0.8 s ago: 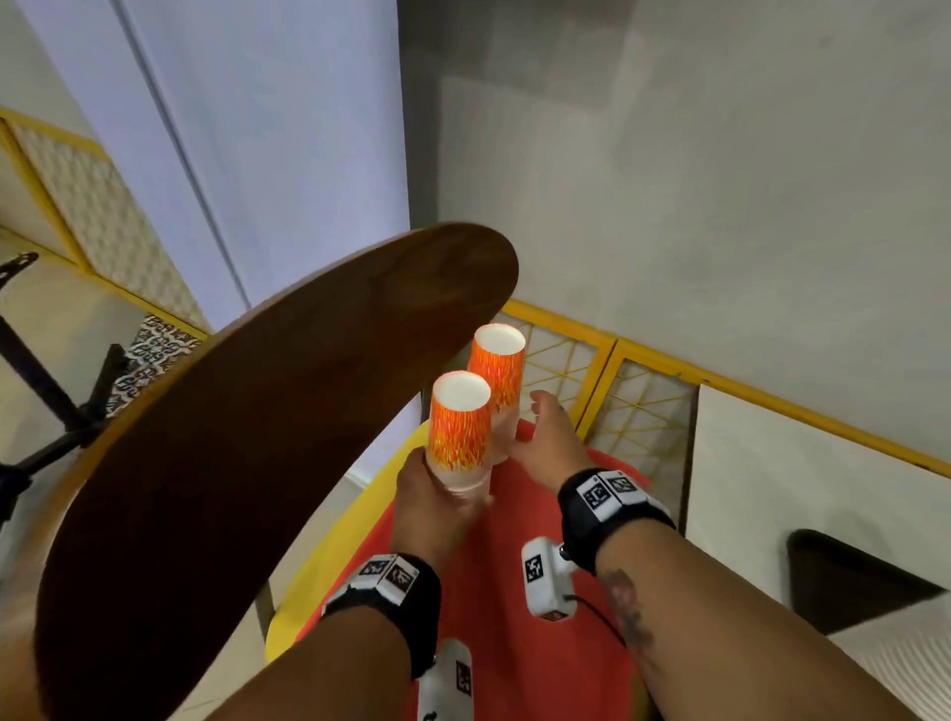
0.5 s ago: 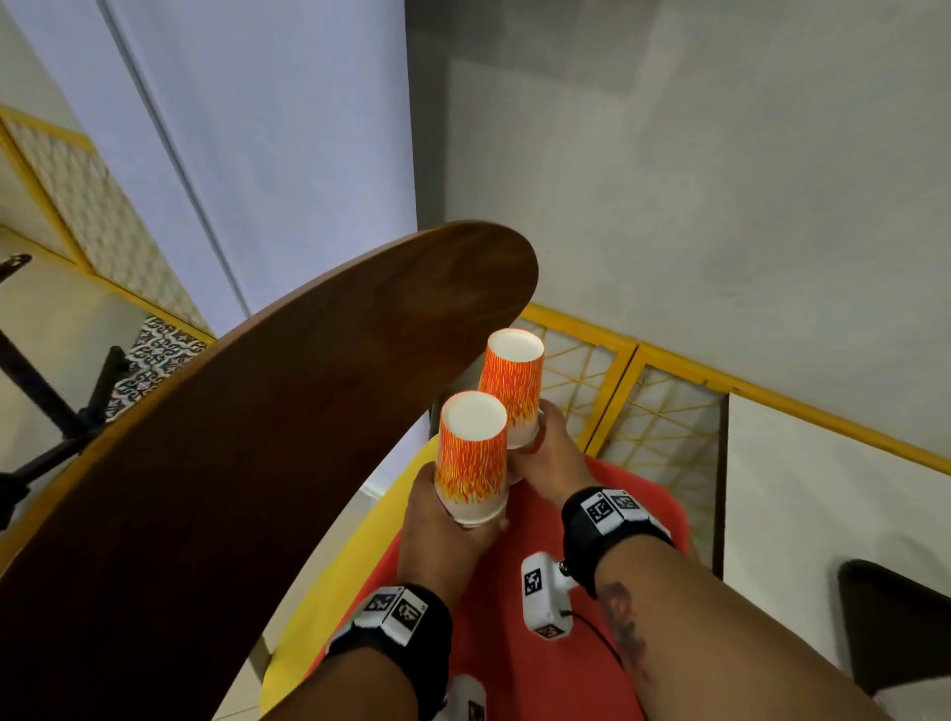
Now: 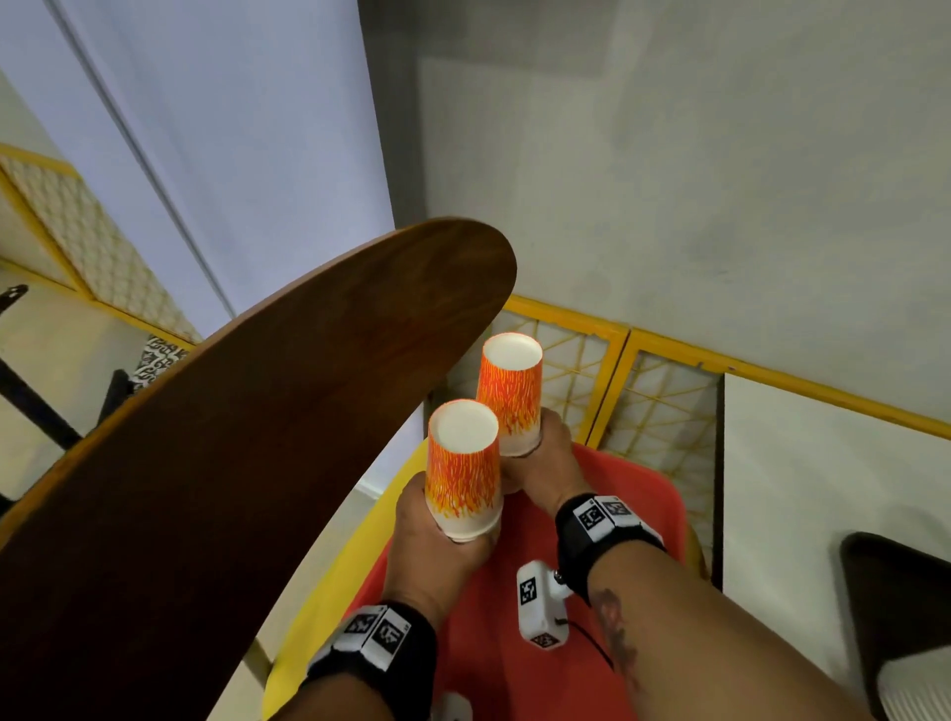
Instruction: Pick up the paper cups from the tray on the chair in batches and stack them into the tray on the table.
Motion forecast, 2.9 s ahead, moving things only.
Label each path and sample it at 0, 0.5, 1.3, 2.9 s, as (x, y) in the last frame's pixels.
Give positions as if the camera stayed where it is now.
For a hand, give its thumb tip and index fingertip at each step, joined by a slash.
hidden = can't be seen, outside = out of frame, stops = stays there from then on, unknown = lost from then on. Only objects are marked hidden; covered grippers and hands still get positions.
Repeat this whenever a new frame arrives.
stack of orange flame-patterned paper cups: (464, 470) (444, 487) (535, 411) hidden
stack of orange flame-patterned paper cups: (511, 394) (502, 403) (647, 370) outside
left hand: (502, 515)/(465, 485) (496, 543)/(455, 491) (599, 487)/(543, 433) unknown
right hand: (473, 457)/(501, 428) (466, 479)/(524, 404) (598, 462)/(648, 413) unknown

